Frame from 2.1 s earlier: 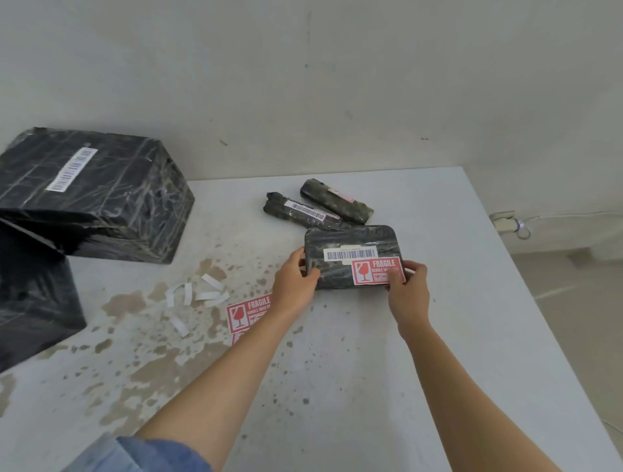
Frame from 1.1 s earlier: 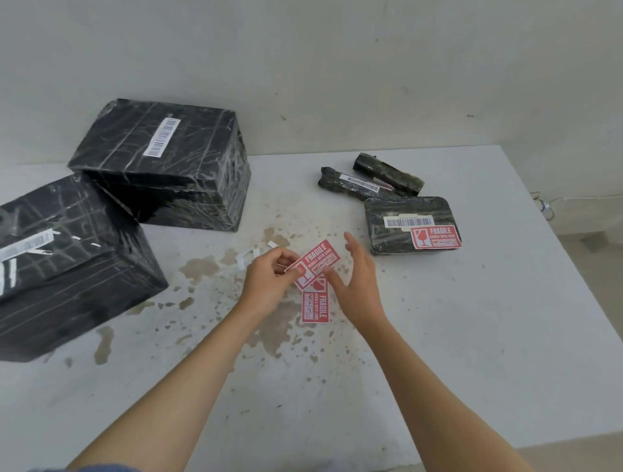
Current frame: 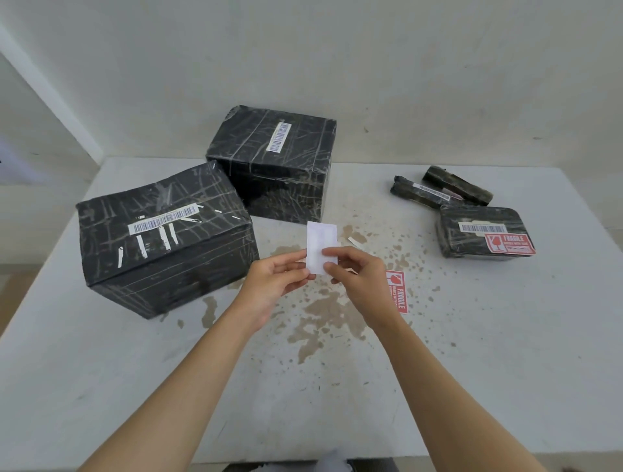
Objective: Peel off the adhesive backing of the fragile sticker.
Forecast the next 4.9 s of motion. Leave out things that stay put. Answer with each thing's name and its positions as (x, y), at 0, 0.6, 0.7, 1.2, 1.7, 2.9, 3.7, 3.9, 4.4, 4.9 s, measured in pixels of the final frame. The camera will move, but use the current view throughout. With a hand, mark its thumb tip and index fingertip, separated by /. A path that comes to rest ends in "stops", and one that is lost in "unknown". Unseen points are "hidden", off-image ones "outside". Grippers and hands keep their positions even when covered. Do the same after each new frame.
red fragile sticker: (321, 246) (305, 273) (306, 270) (312, 256) (313, 238) (294, 243) (295, 242) (299, 242) (302, 235) (302, 233)
left hand: (307, 272)/(307, 251) (307, 258)/(300, 243) (308, 257)/(300, 245) (311, 245)/(305, 241) (306, 230)/(313, 231) (290, 226)/(299, 229) (296, 225)/(302, 228) (299, 225)/(306, 228) (301, 219)/(308, 223) (301, 217)/(307, 222)
right hand: (324, 266)/(322, 254) (309, 259)/(307, 260) (312, 257)/(308, 258) (315, 244)/(310, 242) (316, 230)/(308, 229) (301, 229)/(297, 230) (304, 228)/(302, 230) (306, 228)/(304, 229) (311, 222)/(305, 222) (310, 221)/(306, 222)

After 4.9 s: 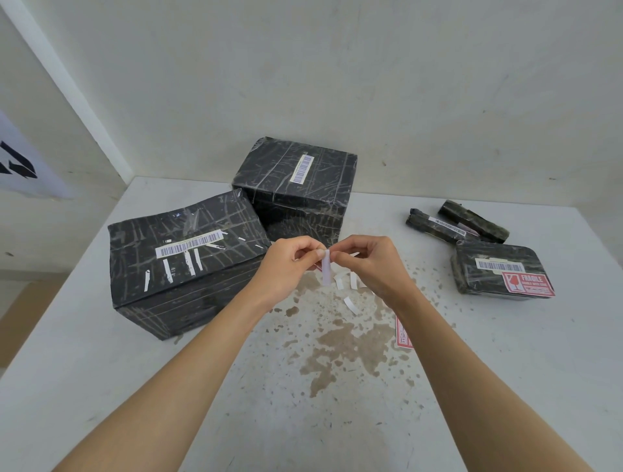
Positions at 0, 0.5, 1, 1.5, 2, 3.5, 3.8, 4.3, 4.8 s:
red fragile sticker: (324, 267) (323, 270) (321, 273) (323, 276) (323, 278) (326, 285) (331, 277) (338, 267) (346, 260)
left hand: (322, 250)/(329, 255) (321, 254)/(328, 258) (317, 256)/(325, 259) (320, 262)/(328, 264) (319, 262)/(327, 265) (313, 279)/(318, 282) (311, 277)/(316, 276) (317, 270)/(322, 270) (336, 278)/(326, 268)
right hand: (332, 254)/(327, 255) (329, 257)/(326, 259) (325, 260)/(322, 260) (329, 264)/(328, 267) (328, 265)/(326, 267) (370, 305)/(365, 300) (365, 301)/(360, 299) (354, 273)/(343, 280) (349, 266)/(349, 271)

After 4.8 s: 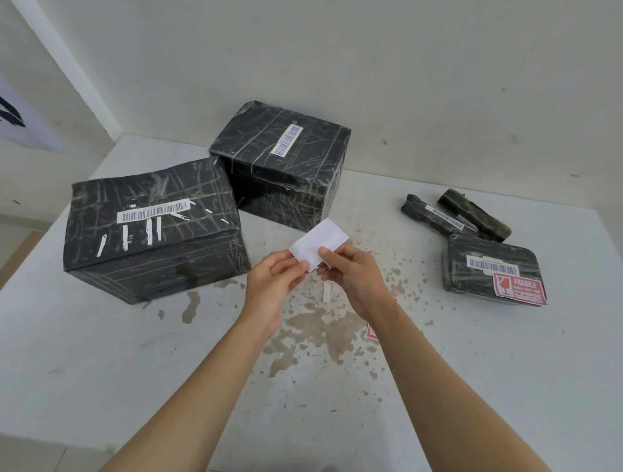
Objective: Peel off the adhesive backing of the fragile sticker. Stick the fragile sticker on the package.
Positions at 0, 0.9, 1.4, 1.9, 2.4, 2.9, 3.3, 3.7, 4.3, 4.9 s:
red fragile sticker: (318, 244) (305, 251) (305, 255) (305, 254) (304, 252) (308, 262) (286, 258) (292, 254) (336, 267) (317, 252)
white backing strip: hidden hidden hidden hidden hidden (340, 264) (343, 277) (317, 289) hidden hidden
left hand: (305, 263)/(298, 250) (297, 266)/(292, 259) (306, 260)/(307, 255) (304, 259)/(306, 253) (304, 257)/(307, 252) (288, 271)/(289, 262) (281, 265)/(283, 259) (288, 262)/(290, 258) (318, 283)/(320, 277) (292, 245)/(282, 217)
right hand: (320, 251)/(320, 256) (315, 266)/(315, 260) (313, 263)/(311, 266) (317, 260)/(311, 265) (316, 257)/(311, 261) (363, 265)/(354, 266) (355, 278)/(349, 279) (332, 290)/(325, 288) (345, 252)/(337, 268) (317, 251)/(317, 244)

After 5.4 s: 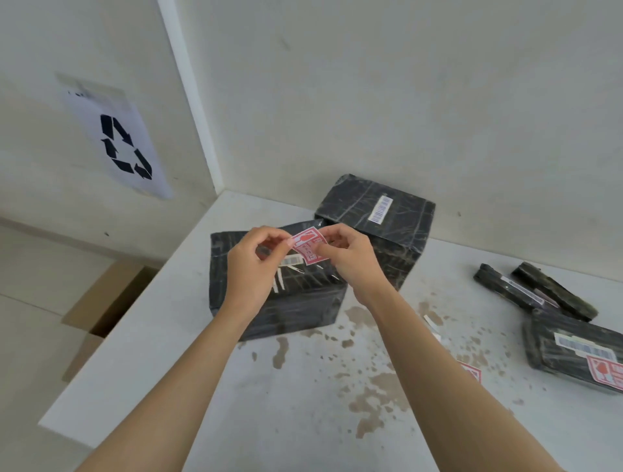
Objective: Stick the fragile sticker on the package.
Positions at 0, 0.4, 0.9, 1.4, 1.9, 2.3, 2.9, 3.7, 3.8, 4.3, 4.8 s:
red fragile sticker: (310, 245) (270, 219) (267, 233) (266, 241) stops
left hand: (290, 242)/(291, 240) (250, 228)/(247, 225) (232, 236)/(224, 227) (236, 228)/(236, 220) (253, 241)/(257, 223) (254, 244)/(256, 225) (254, 245)/(254, 227) (253, 245)/(253, 226) (253, 246)/(253, 226) (259, 250)/(253, 226) (256, 247)/(245, 216)
right hand: (314, 249)/(312, 239) (287, 225)/(289, 224) (288, 230)/(287, 234) (287, 237)/(288, 240) (285, 237)/(288, 241) (286, 238)/(287, 242) (285, 239)/(290, 242) (283, 239)/(292, 244) (283, 239)/(292, 243) (270, 253)/(299, 230) (289, 241)/(305, 229)

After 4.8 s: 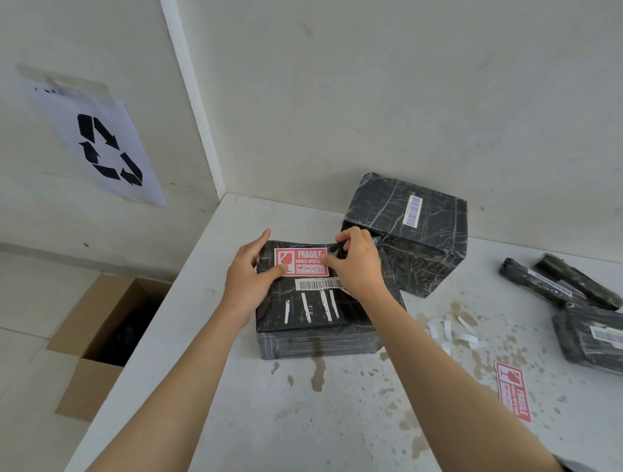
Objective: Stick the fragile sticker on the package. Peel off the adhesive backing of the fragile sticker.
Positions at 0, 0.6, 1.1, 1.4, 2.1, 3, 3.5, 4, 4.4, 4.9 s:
red fragile sticker: (301, 262) (300, 261) (325, 267) stops
red fragile sticker: (513, 391) (513, 391) (513, 391) (513, 391) (515, 414) (530, 344) (530, 334) (526, 328) (523, 328) (520, 329)
left hand: (287, 263)/(269, 229) (286, 244)/(273, 238) (335, 258)/(326, 237) (467, 327)/(465, 309) (501, 386)/(491, 371) (530, 358)/(523, 353) (543, 355)/(539, 354) (548, 350)/(537, 342) (547, 349)/(542, 343) (541, 347)/(513, 328)
right hand: (322, 253)/(337, 238) (308, 245)/(339, 237) (384, 274)/(374, 260) (499, 333)/(484, 320) (519, 392)/(517, 382) (553, 368)/(549, 359) (552, 361)/(555, 355) (554, 355)/(556, 353) (553, 352)/(557, 349) (555, 339)/(559, 332)

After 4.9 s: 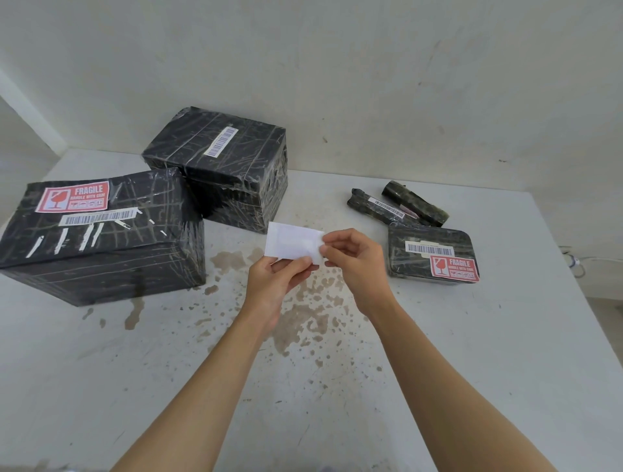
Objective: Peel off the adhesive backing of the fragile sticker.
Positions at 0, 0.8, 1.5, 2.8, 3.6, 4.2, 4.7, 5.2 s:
red fragile sticker: (294, 242) (308, 264) (306, 273) (302, 293) (268, 275) (245, 274) (251, 263) (259, 247)
white backing strip: hidden hidden hidden hidden (282, 249) (280, 257) (277, 266) hidden
left hand: (307, 256)/(298, 244) (308, 243)/(313, 246) (311, 252)/(316, 255) (310, 268)/(314, 272) (271, 249)/(275, 254) (245, 260)/(243, 257) (241, 256)/(242, 252) (248, 248)/(256, 252)
right hand: (324, 248)/(326, 241) (322, 245)/(317, 243) (320, 251)/(314, 254) (320, 265)/(312, 268) (289, 243)/(281, 249) (292, 259)/(286, 260) (283, 259)/(285, 263) (267, 244)/(264, 238)

